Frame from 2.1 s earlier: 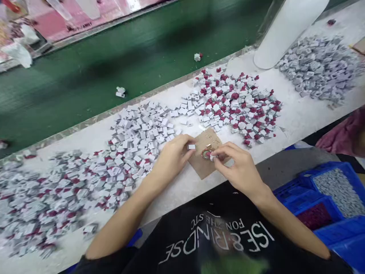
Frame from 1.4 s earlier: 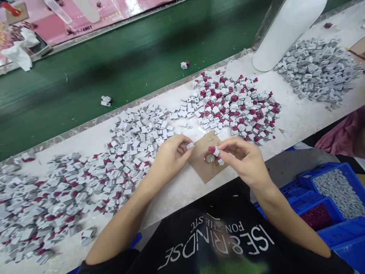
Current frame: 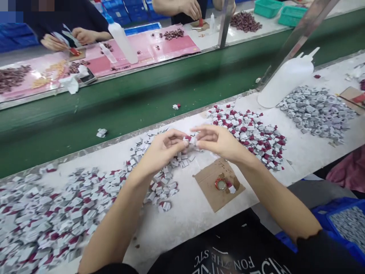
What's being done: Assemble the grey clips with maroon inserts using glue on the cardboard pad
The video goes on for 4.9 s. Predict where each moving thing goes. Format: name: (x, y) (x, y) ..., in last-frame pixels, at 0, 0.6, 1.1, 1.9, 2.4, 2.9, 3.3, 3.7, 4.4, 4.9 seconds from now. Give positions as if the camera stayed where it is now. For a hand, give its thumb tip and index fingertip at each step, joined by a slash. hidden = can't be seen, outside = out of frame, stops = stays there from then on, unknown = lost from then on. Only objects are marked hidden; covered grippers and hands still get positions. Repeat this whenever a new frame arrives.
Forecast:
grey clip with maroon insert: (190, 140) (162, 116) (138, 125) (90, 144) stops
grey clip with maroon insert: (176, 107) (199, 111) (227, 117) (233, 190) (233, 188) (231, 187) (232, 187) (251, 164) (236, 149) (199, 139)
small grey clip: hidden hidden hidden hidden hidden (199, 160) (201, 158) (216, 153) (222, 148) (195, 141)
left hand: (192, 143)/(188, 139) (175, 123)/(169, 120) (199, 106)/(197, 104) (233, 189)/(228, 189) (193, 158)/(194, 157) (197, 163)/(201, 160) (200, 162)/(204, 158) (222, 157)/(217, 151) (229, 152)/(224, 147) (202, 143)/(197, 139)
right hand: (195, 143)/(188, 130) (170, 99)/(174, 101) (229, 111)/(223, 115) (237, 192)/(233, 192) (235, 189)/(232, 193) (232, 188)/(230, 194) (233, 189)/(230, 193) (245, 162)/(248, 162) (231, 152)/(232, 151) (203, 139)/(202, 137)

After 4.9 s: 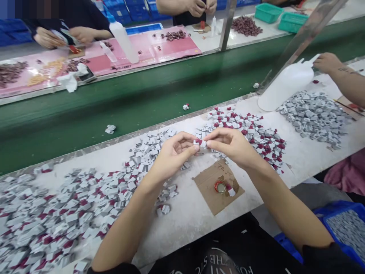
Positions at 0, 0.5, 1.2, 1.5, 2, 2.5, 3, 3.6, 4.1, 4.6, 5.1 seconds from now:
grey clip with maroon insert: (201, 143) (159, 123) (70, 148) stops
grey clip with maroon insert: (186, 107) (200, 118) (227, 141) (232, 173) (234, 191) (231, 191) (236, 189) (245, 157) (241, 156) (238, 158) (225, 162)
small grey clip: hidden hidden hidden hidden hidden (181, 148) (200, 150) (216, 145) (217, 155) (221, 154) (213, 160)
left hand: (202, 146)/(197, 141) (167, 126)/(161, 123) (204, 134)/(205, 123) (226, 170)/(228, 171) (213, 171)/(214, 167) (180, 151)/(183, 148) (207, 153)/(201, 148) (224, 143)/(219, 144) (228, 158)/(220, 163) (231, 159)/(223, 159) (224, 167)/(218, 163)
right hand: (204, 142)/(203, 140) (174, 111)/(172, 110) (227, 139)/(225, 138) (228, 176)/(228, 168) (234, 189)/(231, 188) (233, 192)/(230, 194) (235, 187)/(233, 189) (237, 152)/(234, 152) (235, 153)/(234, 153) (231, 155)/(230, 155) (221, 163)/(220, 161)

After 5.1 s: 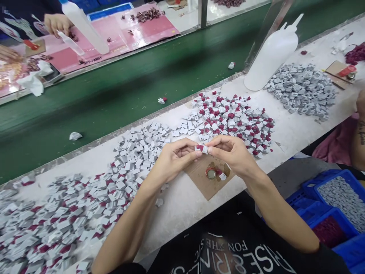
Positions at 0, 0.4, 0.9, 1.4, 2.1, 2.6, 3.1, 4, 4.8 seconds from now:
grey clip with maroon insert: (202, 148) (142, 127) (142, 103) (8, 151) stops
grey clip with maroon insert: (163, 100) (150, 103) (159, 99) (211, 111) (222, 177) (220, 176) (219, 177) (224, 149) (202, 154)
small grey clip: hidden hidden hidden hidden hidden (190, 142) (194, 145) (208, 148) (199, 154)
left hand: (208, 154)/(203, 152) (146, 129)/(142, 129) (141, 108)/(136, 106) (208, 115)/(209, 113) (185, 144)/(190, 141) (197, 146)/(192, 139) (200, 147)/(196, 141) (221, 152)/(212, 149) (211, 160)/(202, 157)
right hand: (205, 151)/(205, 149) (160, 108)/(156, 104) (158, 96)/(160, 99) (212, 102)/(213, 112) (225, 175)/(220, 176) (221, 175)/(215, 176) (220, 177)/(214, 179) (224, 147)/(224, 144) (206, 154)/(201, 154)

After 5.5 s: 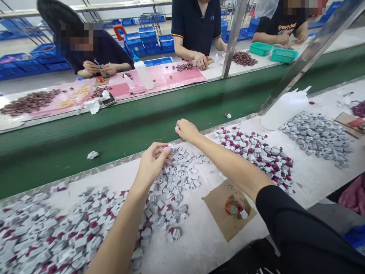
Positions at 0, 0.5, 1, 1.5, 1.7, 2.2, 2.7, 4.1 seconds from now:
grey clip with maroon insert: (169, 146) (189, 123) (108, 159) stops
grey clip with maroon insert: (228, 116) (222, 116) (261, 139) (271, 172) (274, 183) (276, 212) (259, 216) (280, 196)
small grey clip: hidden hidden hidden (219, 163) (242, 171) (242, 187) (223, 194) (240, 184)
left hand: (175, 148)/(169, 147) (191, 124)/(188, 125) (182, 152)/(187, 148) (224, 163)/(215, 162) (250, 178)/(240, 174) (251, 190)/(240, 186) (235, 204)/(218, 194) (250, 191)/(243, 183)
right hand: (178, 129)/(177, 129) (223, 118)/(222, 117) (256, 142)/(261, 142) (262, 165)/(256, 162) (258, 173)/(256, 171) (252, 204)/(251, 197) (253, 211)/(249, 210) (257, 186)/(252, 184)

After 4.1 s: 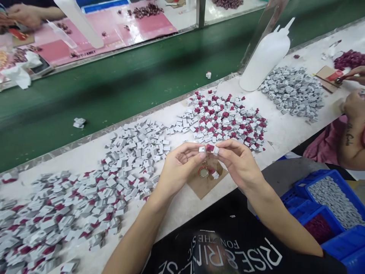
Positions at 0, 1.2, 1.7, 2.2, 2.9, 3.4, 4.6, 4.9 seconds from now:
grey clip with maroon insert: (213, 149) (163, 101) (154, 91) (49, 131) stops
grey clip with maroon insert: (209, 75) (209, 75) (177, 74) (202, 152) (206, 175) (206, 176) (212, 140) (184, 113)
small grey clip: hidden hidden hidden hidden (189, 154) (189, 154) (204, 146) hidden
left hand: (211, 154)/(206, 148) (164, 105)/(162, 105) (157, 100)/(154, 99) (156, 135)/(157, 134) (195, 159)/(195, 154) (194, 159)/(191, 153) (213, 150)/(207, 146) (189, 127)/(185, 125)
right hand: (217, 148)/(216, 148) (198, 95)/(194, 93) (184, 88)/(180, 85) (214, 156)/(212, 156) (213, 177)/(210, 180) (211, 179)/(208, 182) (209, 149)/(209, 148) (197, 121)/(194, 114)

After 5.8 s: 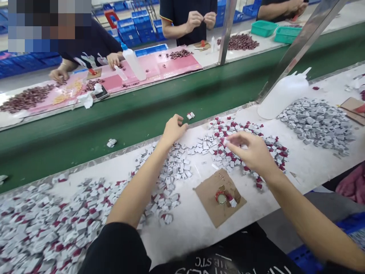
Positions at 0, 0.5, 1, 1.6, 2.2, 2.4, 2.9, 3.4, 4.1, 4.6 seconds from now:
grey clip with maroon insert: (226, 142) (237, 210) (236, 208) (235, 210) (236, 207) (236, 207) (248, 178) (251, 162) (246, 167) (244, 167)
small grey clip: hidden hidden hidden hidden hidden (193, 162) (218, 162) stops
left hand: (186, 127)/(185, 123) (189, 164)/(190, 160) (187, 160)/(189, 161) (190, 163)/(190, 162) (193, 165)/(195, 165) (193, 166)/(194, 164) (221, 165)/(215, 161) (228, 169)/(227, 166) (231, 165)/(225, 159) (230, 169)/(225, 164)
right hand: (225, 144)/(224, 142) (238, 203)/(233, 201) (233, 201)/(228, 203) (234, 204)/(229, 205) (235, 202)/(229, 202) (234, 202)/(229, 204) (240, 169)/(239, 166) (240, 157)/(237, 157) (234, 161)/(231, 160) (227, 165)/(226, 162)

